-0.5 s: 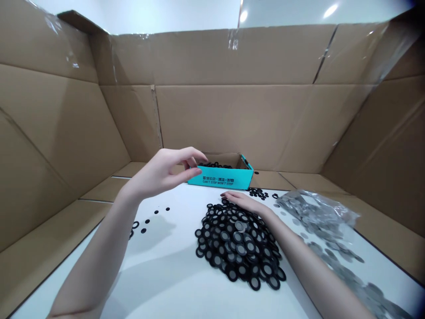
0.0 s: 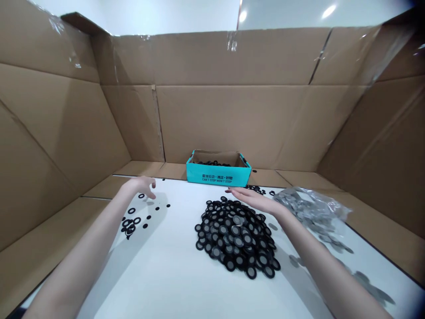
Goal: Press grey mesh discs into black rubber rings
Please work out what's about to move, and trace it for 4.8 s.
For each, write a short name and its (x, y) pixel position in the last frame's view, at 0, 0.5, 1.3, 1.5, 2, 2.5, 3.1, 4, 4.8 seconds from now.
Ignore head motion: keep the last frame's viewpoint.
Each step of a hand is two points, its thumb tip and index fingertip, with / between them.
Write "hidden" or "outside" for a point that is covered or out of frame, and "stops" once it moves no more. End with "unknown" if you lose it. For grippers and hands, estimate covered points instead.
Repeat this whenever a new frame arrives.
black rubber ring: (141, 196) (141, 196) (160, 182) (165, 181) (171, 179) (184, 181) (218, 167) (228, 174) (226, 182)
grey mesh disc: hidden hidden hidden (308, 237) (312, 232) (291, 207) (221, 173) (226, 178) (225, 185)
left hand: (156, 192)/(154, 188) (149, 195)/(147, 192) (165, 187)/(164, 184) (170, 186)/(168, 183) (175, 184)/(171, 184) (188, 184)/(184, 184) (217, 175)/(218, 163) (226, 179)/(233, 170) (223, 183)/(221, 179)
right hand: (229, 192)/(223, 194) (218, 221)/(217, 204) (298, 237)/(295, 229) (309, 242)/(303, 240) (312, 232)/(311, 234) (290, 207)/(291, 210) (222, 173)/(222, 174) (227, 178)/(234, 170) (229, 185)/(247, 178)

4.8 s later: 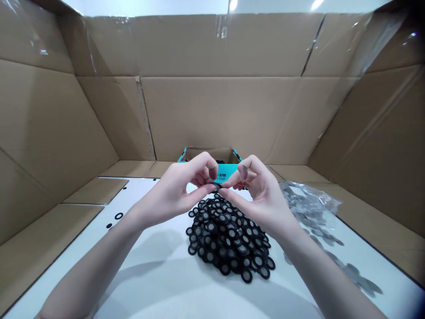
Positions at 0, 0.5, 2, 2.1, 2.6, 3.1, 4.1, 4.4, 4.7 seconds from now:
left hand: (215, 185)/(212, 182) (209, 189)/(210, 189) (219, 185)/(219, 178) (217, 191)/(219, 185) (218, 191)/(219, 176) (216, 191)/(218, 179) (220, 184)/(220, 174) stops
right hand: (221, 188)/(241, 180) (217, 192)/(233, 182) (219, 187)/(232, 181) (219, 187)/(236, 180) (217, 187)/(228, 181) (218, 186)/(231, 183) (220, 185)/(233, 182) (220, 183)/(232, 179) (222, 183)/(236, 178)

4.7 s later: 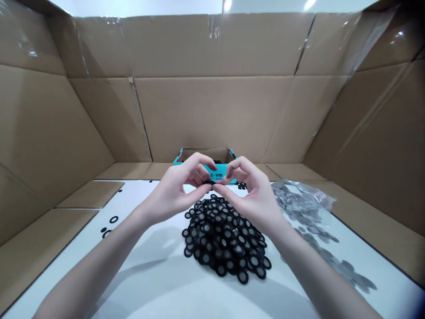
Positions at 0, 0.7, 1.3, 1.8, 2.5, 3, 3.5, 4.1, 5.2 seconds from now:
black rubber ring: (211, 184) (215, 192) (215, 199) hidden hidden hidden hidden hidden hidden
grey mesh disc: (211, 184) (215, 192) (215, 199) hidden hidden hidden hidden hidden hidden
black rubber ring: (114, 219) (114, 219) (114, 219) (114, 219) (114, 219) (115, 217) (123, 204) (203, 229) hidden
grey mesh disc: hidden hidden hidden hidden hidden hidden (293, 228) (223, 217) (211, 187)
left hand: (212, 186)/(215, 174) (216, 201)/(228, 173) (206, 197)/(234, 186) (204, 195)/(215, 174) (147, 204)/(148, 197) (121, 219)/(120, 215) (132, 210)/(127, 206) (211, 211)/(213, 199) (211, 186)/(213, 185)
right hand: (215, 184)/(229, 179) (212, 190)/(216, 175) (209, 205)/(214, 176) (227, 217)/(226, 215) (251, 193)/(261, 209) (292, 235)/(289, 226) (297, 230)/(293, 226) (229, 216)/(228, 193) (215, 188)/(220, 172)

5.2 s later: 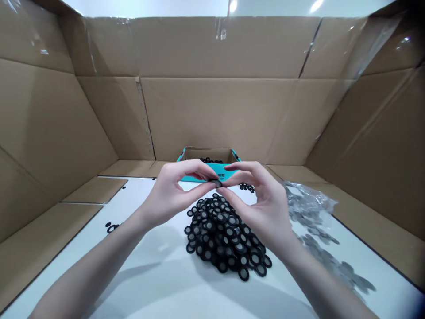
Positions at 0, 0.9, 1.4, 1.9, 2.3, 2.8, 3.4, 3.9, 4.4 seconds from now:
black rubber ring: (216, 183) (216, 198) (218, 199) (214, 198) (211, 198) (213, 192) (212, 193) (212, 196) (215, 191)
grey mesh disc: (217, 184) (217, 196) (217, 197) (214, 196) (213, 197) (213, 192) (211, 192) (212, 195) (214, 190)
left hand: (217, 183)/(219, 182) (217, 198)/(220, 185) (218, 199)/(220, 191) (214, 200)/(222, 187) (212, 198)/(217, 192) (218, 195)/(219, 182) (213, 197)/(216, 186) (214, 200)/(219, 191) (218, 193)/(218, 182)
right hand: (221, 186)/(226, 170) (223, 198)/(234, 180) (223, 198)/(236, 182) (221, 195)/(227, 184) (219, 195)/(233, 187) (220, 192)/(228, 184) (216, 193)/(226, 185) (218, 194)/(232, 189) (218, 191)/(228, 185)

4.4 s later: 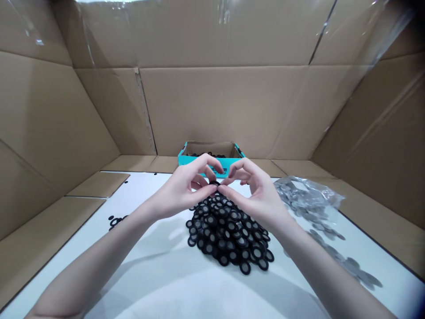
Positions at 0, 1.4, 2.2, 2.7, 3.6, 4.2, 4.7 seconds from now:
black rubber ring: (215, 184) (218, 184) (221, 201) hidden hidden hidden hidden
grey mesh disc: (215, 184) (218, 184) (221, 201) hidden hidden hidden hidden
black rubber ring: hidden hidden hidden hidden (126, 219) (130, 208) (148, 200)
left hand: (219, 187)/(219, 176) (220, 191)/(229, 169) (215, 197)/(236, 177) (204, 194)/(219, 172) (127, 221)/(130, 214) (131, 216)/(130, 213) (154, 209)/(147, 206)
right hand: (220, 186)/(230, 179) (220, 184)/(233, 174) (222, 203)/(222, 190) (245, 219)/(239, 216) (302, 232)/(297, 222) (303, 230)/(301, 226) (309, 225)/(308, 229)

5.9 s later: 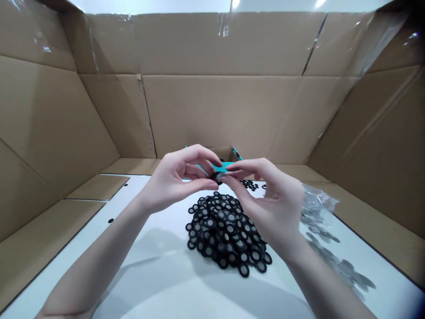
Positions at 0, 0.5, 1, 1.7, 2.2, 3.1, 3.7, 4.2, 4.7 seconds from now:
black rubber ring: (216, 178) (221, 176) (222, 180) (221, 188) (217, 194) (220, 185) (222, 187) (223, 187) (217, 187)
grey mesh disc: (220, 177) (223, 176) (223, 179) (222, 188) (217, 194) (220, 185) (223, 187) (223, 187) (217, 187)
left hand: (220, 185)/(220, 168) (225, 179)/(226, 165) (223, 178)/(229, 166) (221, 191)/(222, 184) (216, 197)/(219, 188) (216, 190)/(222, 173) (218, 188)/(225, 175) (220, 188)/(229, 177) (214, 190)/(224, 176)
right hand: (226, 173)/(227, 174) (228, 175)/(222, 181) (223, 182)/(226, 173) (225, 190)/(238, 180) (218, 195)/(232, 183) (228, 186)/(242, 186) (231, 189)/(246, 192) (229, 187)/(244, 186) (223, 186)/(234, 183)

